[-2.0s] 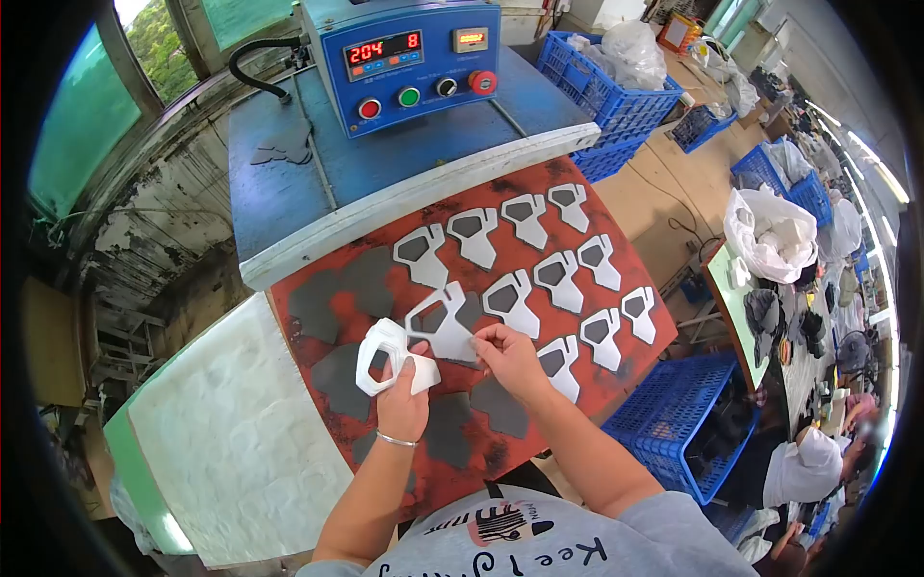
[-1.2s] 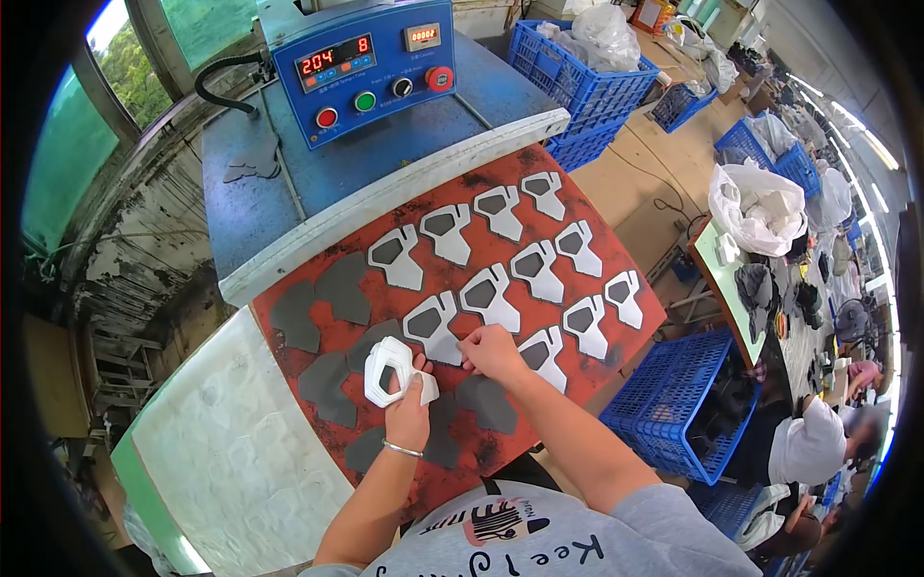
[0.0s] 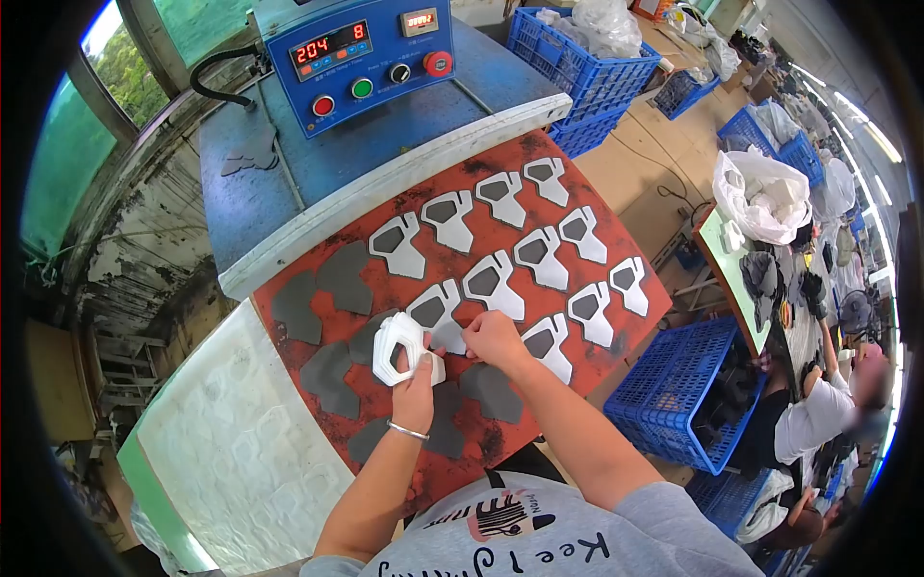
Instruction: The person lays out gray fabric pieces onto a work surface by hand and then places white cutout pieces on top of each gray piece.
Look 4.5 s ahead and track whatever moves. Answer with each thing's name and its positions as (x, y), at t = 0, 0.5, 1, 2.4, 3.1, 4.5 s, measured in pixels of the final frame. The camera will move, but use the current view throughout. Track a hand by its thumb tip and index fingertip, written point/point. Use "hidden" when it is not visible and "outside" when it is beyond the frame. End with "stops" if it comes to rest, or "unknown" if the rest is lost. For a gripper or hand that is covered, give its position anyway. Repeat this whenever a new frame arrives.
stack of white cutouts: (406, 353) (414, 347) (414, 346) (443, 408) (449, 421) (462, 407)
left hand: (425, 357)/(423, 334) (436, 356)/(432, 333) (433, 353)/(434, 334) (463, 415)/(462, 391) (469, 429)/(464, 403) (484, 419)/(480, 395)
right hand: (468, 334)/(467, 345) (466, 330)/(473, 337) (466, 331)/(474, 336) (517, 400)/(517, 404) stops

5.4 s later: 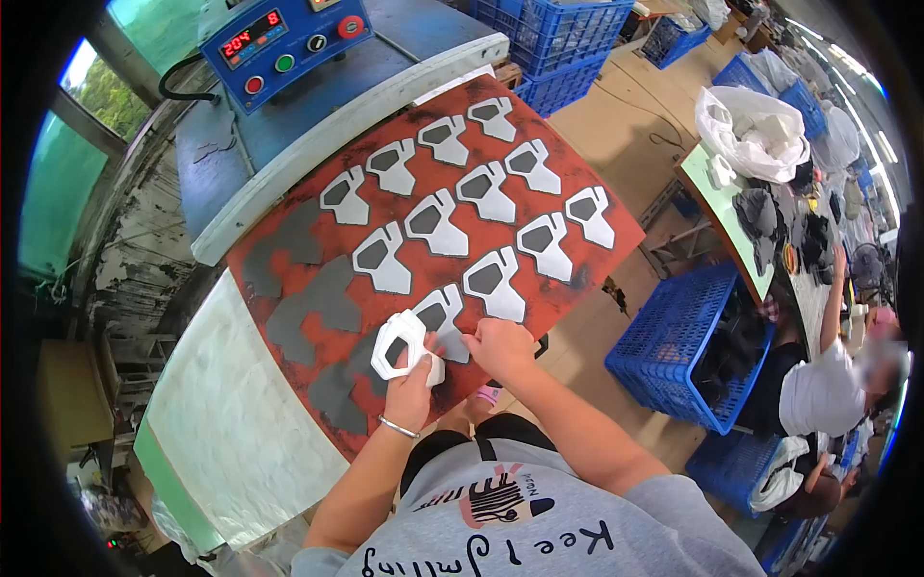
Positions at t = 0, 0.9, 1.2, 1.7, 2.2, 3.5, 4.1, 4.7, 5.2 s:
stack of white cutouts: (406, 349) (299, 358) (266, 293) (276, 280) (274, 281) (261, 272) (275, 326) (294, 339) (293, 335)
white cutout piece: hidden (332, 325) (291, 235) (304, 232) stops
white cutout piece: hidden hidden hidden hidden hidden hidden (295, 281) (326, 295) (327, 295)
left hand: (426, 359)/(426, 336) (322, 362)/(318, 338) (277, 293)/(279, 274) (286, 278)/(288, 262) (286, 279)/(287, 263) (271, 275)/(277, 254) (283, 323)/(289, 306) (306, 341)/(311, 321) (305, 339)/(309, 317)
right hand: (468, 342)/(479, 345) (359, 338)/(364, 340) (301, 247)/(305, 253) (315, 244)/(322, 253) (317, 245)/(323, 254) (281, 278)/(291, 271) (316, 299)/(320, 302) (351, 310)/(359, 319) (354, 310)/(361, 320)

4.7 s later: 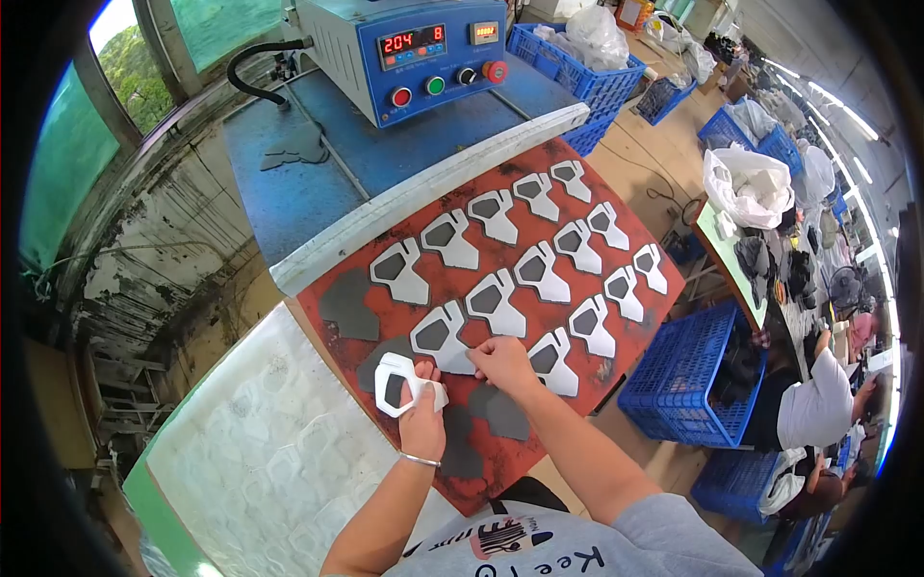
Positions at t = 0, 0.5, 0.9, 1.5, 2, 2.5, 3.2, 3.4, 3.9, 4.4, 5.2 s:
stack of white cutouts: (406, 385) (409, 381) (415, 370) (412, 373) (405, 387) (401, 378) (318, 383) (315, 368) (317, 357) stops
white cutout piece: hidden hidden hidden hidden hidden hidden (342, 328) (330, 303) (342, 306) stops
left hand: (427, 386)/(423, 365) (429, 384)/(425, 361) (438, 375)/(436, 357) (429, 375)/(427, 356) (425, 386)/(421, 365) (420, 382)/(423, 359) (331, 376)/(331, 357) (328, 361)/(326, 343) (333, 351)/(332, 335) stops
right hand: (472, 353)/(475, 362) (474, 353)/(477, 363) (474, 354)/(480, 361) (474, 353)/(480, 358) (476, 352)/(481, 356) (450, 377)/(457, 374) (375, 338)/(377, 344) (359, 311)/(361, 320) (372, 314)/(377, 324) stops

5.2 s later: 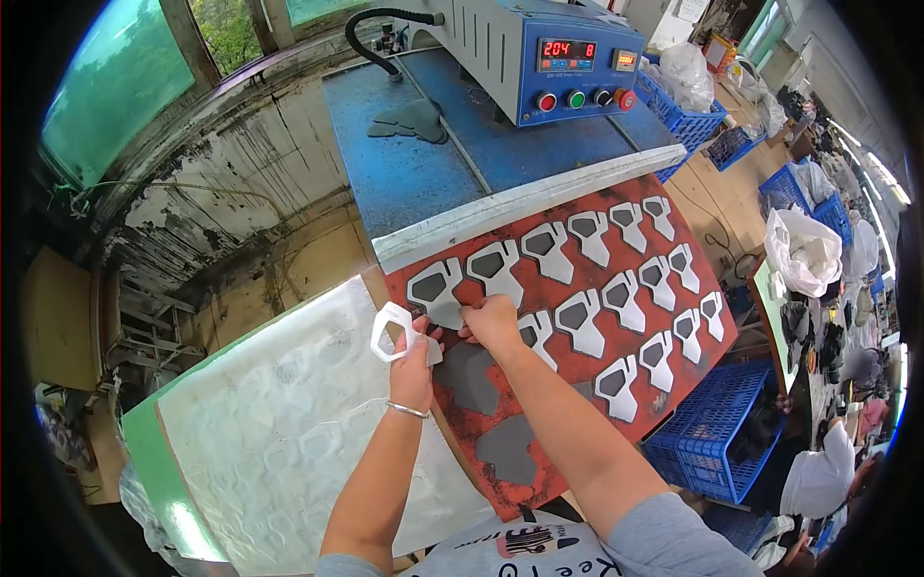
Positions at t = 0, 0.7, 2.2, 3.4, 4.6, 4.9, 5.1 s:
stack of white cutouts: (401, 335) (407, 328) (408, 325) (414, 414) (429, 417) stops
left hand: (422, 335)/(422, 318) (428, 332)/(432, 315) (429, 331)/(434, 315) (432, 414)/(438, 395) (449, 419)/(452, 400) stops
right hand: (462, 309)/(467, 317) (465, 310)/(467, 323) (455, 304)/(450, 284) (495, 403)/(492, 405) (495, 390)/(496, 400) stops

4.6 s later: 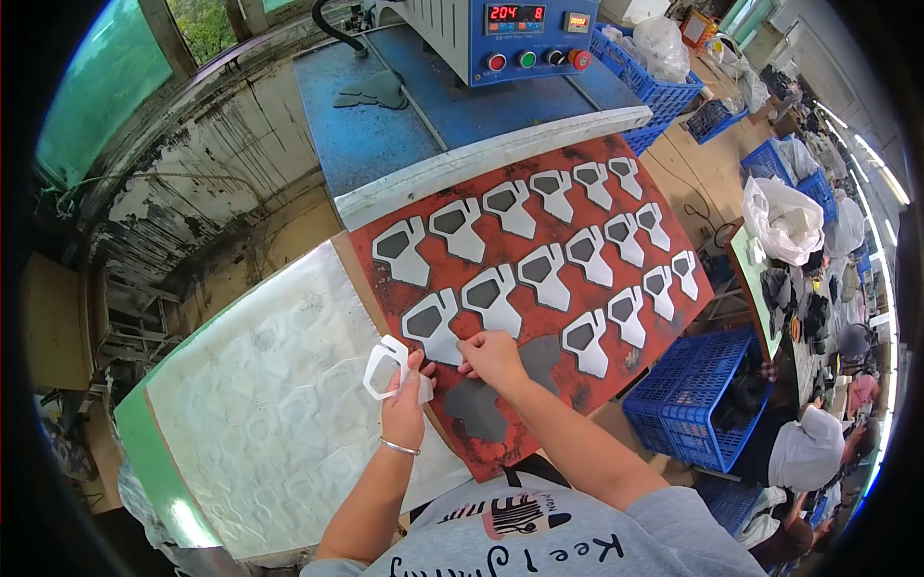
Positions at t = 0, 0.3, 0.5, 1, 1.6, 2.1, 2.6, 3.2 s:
stack of white cutouts: (394, 371) (396, 367) (396, 369) (392, 369) (393, 347) (383, 350) (393, 351) (392, 351)
left hand: (413, 371)/(417, 354) (416, 368)/(420, 353) (416, 370)/(420, 353) (410, 368)/(417, 351) (410, 352)/(417, 337) (402, 359)/(411, 344) (411, 360)/(421, 343) (413, 358)/(421, 343)

